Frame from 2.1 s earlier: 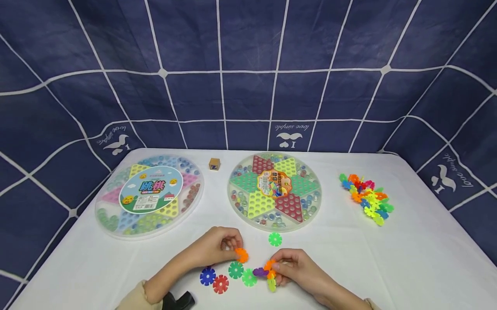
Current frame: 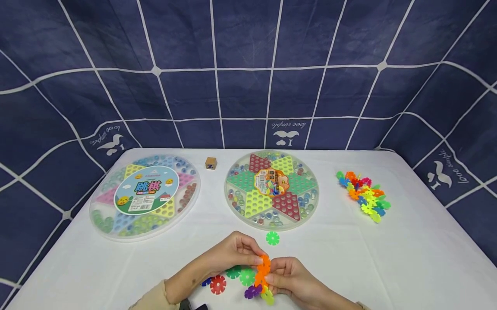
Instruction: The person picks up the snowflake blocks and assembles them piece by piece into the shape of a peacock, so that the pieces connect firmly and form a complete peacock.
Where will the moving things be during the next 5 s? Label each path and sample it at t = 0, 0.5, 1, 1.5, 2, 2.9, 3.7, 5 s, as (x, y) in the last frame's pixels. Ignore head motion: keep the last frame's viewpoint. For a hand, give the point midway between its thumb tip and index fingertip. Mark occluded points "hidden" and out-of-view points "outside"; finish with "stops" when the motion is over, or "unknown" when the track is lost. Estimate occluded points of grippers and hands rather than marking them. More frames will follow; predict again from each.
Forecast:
orange snowflake block: (265, 263) (269, 259) (273, 251) (269, 253) hidden hidden hidden hidden
small orange, purple and yellow snowflake assembly: (261, 285) (266, 279) (266, 266) (267, 272) (259, 294) (272, 244) (268, 261) (267, 272)
dark green snowflake block: (233, 271) (233, 271) (232, 262) (245, 246) (254, 251) (249, 239) (256, 252) (257, 263)
left hand: (261, 264) (246, 261) (232, 271) (245, 251) (253, 253) (245, 242) (250, 255) (254, 263)
right hand: (261, 281) (270, 276) (265, 265) (265, 263) (263, 268) (273, 241) (267, 261) (266, 275)

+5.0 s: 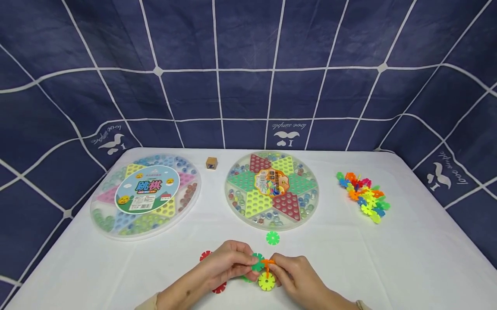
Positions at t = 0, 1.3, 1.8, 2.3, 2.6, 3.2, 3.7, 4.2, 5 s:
small orange, purple and yellow snowflake assembly: (267, 271) (358, 229) stops
dark green snowflake block: (257, 262) (374, 226) stops
red snowflake block: (206, 257) (205, 257) (202, 250) (224, 239) (240, 240) (244, 247) (249, 248) (250, 248) (259, 245)
light green snowflake block: (273, 238) (273, 238) (273, 238) (272, 243) (270, 249) (268, 257) (263, 250) (263, 249) (271, 244)
left hand: (254, 263) (207, 264) (202, 260) (222, 243) (237, 244) (243, 250) (245, 250) (246, 251) (238, 264)
right hand: (267, 274) (375, 240) (289, 250) (272, 251) (269, 254) (266, 260) (259, 258) (259, 259) (263, 253)

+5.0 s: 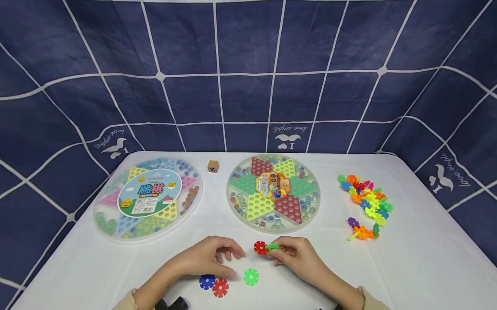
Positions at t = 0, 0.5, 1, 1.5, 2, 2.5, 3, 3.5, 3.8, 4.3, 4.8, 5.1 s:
red snowflake block: (261, 248) (260, 254) (261, 261) (264, 269) (265, 269) (265, 268) (265, 268) (269, 260) (269, 263) (268, 264) (269, 271) (268, 275)
light green snowflake block: (273, 246) (270, 250) (269, 252) (266, 256) (265, 256) (265, 255) (265, 256) (267, 246) (266, 249) (266, 251) (262, 258) (260, 262)
light green snowflake block: (251, 277) (251, 277) (245, 249) (251, 253) (253, 253) (254, 253) (256, 259) (257, 251) (256, 255) (256, 256) (254, 266) (252, 273)
dark blue snowflake block: (207, 282) (207, 282) (207, 282) (207, 282) (207, 282) (207, 282) (207, 282) (207, 282) (207, 282) (208, 280) (234, 241) (255, 245)
left hand: (240, 267) (248, 280) (245, 253) (251, 254) (252, 253) (253, 254) (256, 258) (237, 264) (213, 282) (206, 284) (231, 254) (253, 247)
right hand: (265, 256) (265, 259) (265, 262) (265, 263) (262, 263) (262, 261) (260, 264) (266, 254) (265, 257) (265, 257) (261, 263) (260, 269)

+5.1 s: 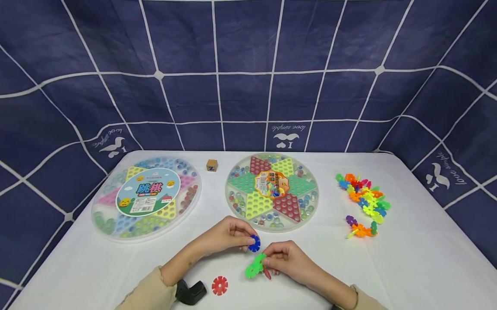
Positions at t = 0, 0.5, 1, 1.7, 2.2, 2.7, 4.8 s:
red snowflake block: (267, 273) (269, 275) (269, 274) (270, 271) (270, 277) (256, 279) (255, 281)
light green snowflake block: (259, 260) (259, 267) (258, 268) (259, 265) (260, 266) (259, 266) (263, 270)
light green snowflake block: (252, 271) (253, 280) (255, 280) (255, 276) (254, 277) (251, 265) (253, 261)
dark blue snowflake block: (254, 243) (260, 252) (259, 254) (262, 251) (264, 253) (262, 257) (274, 268)
red snowflake block: (220, 286) (220, 286) (220, 286) (220, 286) (216, 275) (245, 255) (274, 264)
left hand: (253, 246) (258, 252) (257, 254) (241, 261) (220, 284) (245, 253) (236, 232)
right hand: (259, 267) (261, 272) (260, 269) (262, 268) (257, 260) (262, 262) (387, 188)

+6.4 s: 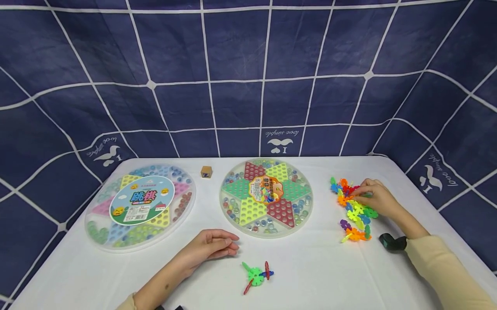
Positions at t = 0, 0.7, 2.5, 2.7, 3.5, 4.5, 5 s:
red snowflake block: (248, 287) (248, 287) (248, 287) (248, 287) hidden (271, 269) (266, 264)
light green snowflake block: (256, 276) (256, 276) hidden hidden hidden (271, 260) (267, 257)
dark blue snowflake block: (267, 274) (267, 274) (267, 274) (267, 274) (267, 274) (272, 249) (268, 249)
red snowflake block: (267, 270) (267, 270) (267, 270) (267, 270) (267, 270) (260, 252) (255, 253)
large multicolored snowflake assembly: (353, 201) (350, 197) (265, 251) (265, 254) (249, 257) (232, 255) (239, 261)
left hand: (231, 244) (236, 243) (249, 239) (253, 243) (250, 246) (238, 246) (242, 254)
right hand: (354, 200) (353, 195) (273, 249) (265, 248) (253, 254) (267, 259) (262, 257)

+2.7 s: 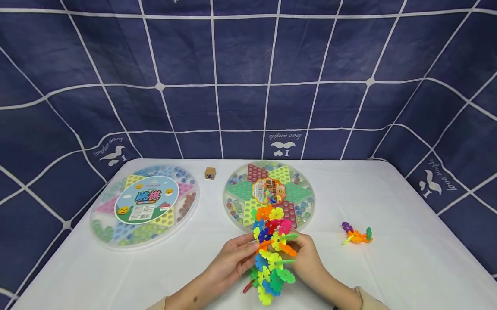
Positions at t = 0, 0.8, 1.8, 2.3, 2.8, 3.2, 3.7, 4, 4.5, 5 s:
red snowflake block: (248, 287) hidden (275, 268) (270, 263) (266, 276) (273, 274) (271, 280) (276, 282) (276, 283) hidden
dark blue snowflake block: (271, 275) (271, 275) (276, 248) (272, 248) (273, 261) (274, 260) (277, 265) (278, 266) (277, 266) (283, 266)
red snowflake block: (270, 271) (270, 271) (265, 251) (260, 252) (261, 259) (263, 262) (265, 265) (268, 269) (265, 270) (271, 270)
large multicolored snowflake assembly: (271, 252) (255, 254) (238, 254) (244, 260) (246, 264) (250, 267) (251, 269) (256, 273) (251, 273) (260, 276)
left hand: (258, 242) (254, 245) (242, 245) (247, 253) (248, 257) (252, 263) (253, 263) (252, 271) (248, 275) (252, 273)
right hand: (270, 247) (257, 253) (271, 258) (267, 256) (259, 264) (261, 267) (261, 269) (265, 276) stops

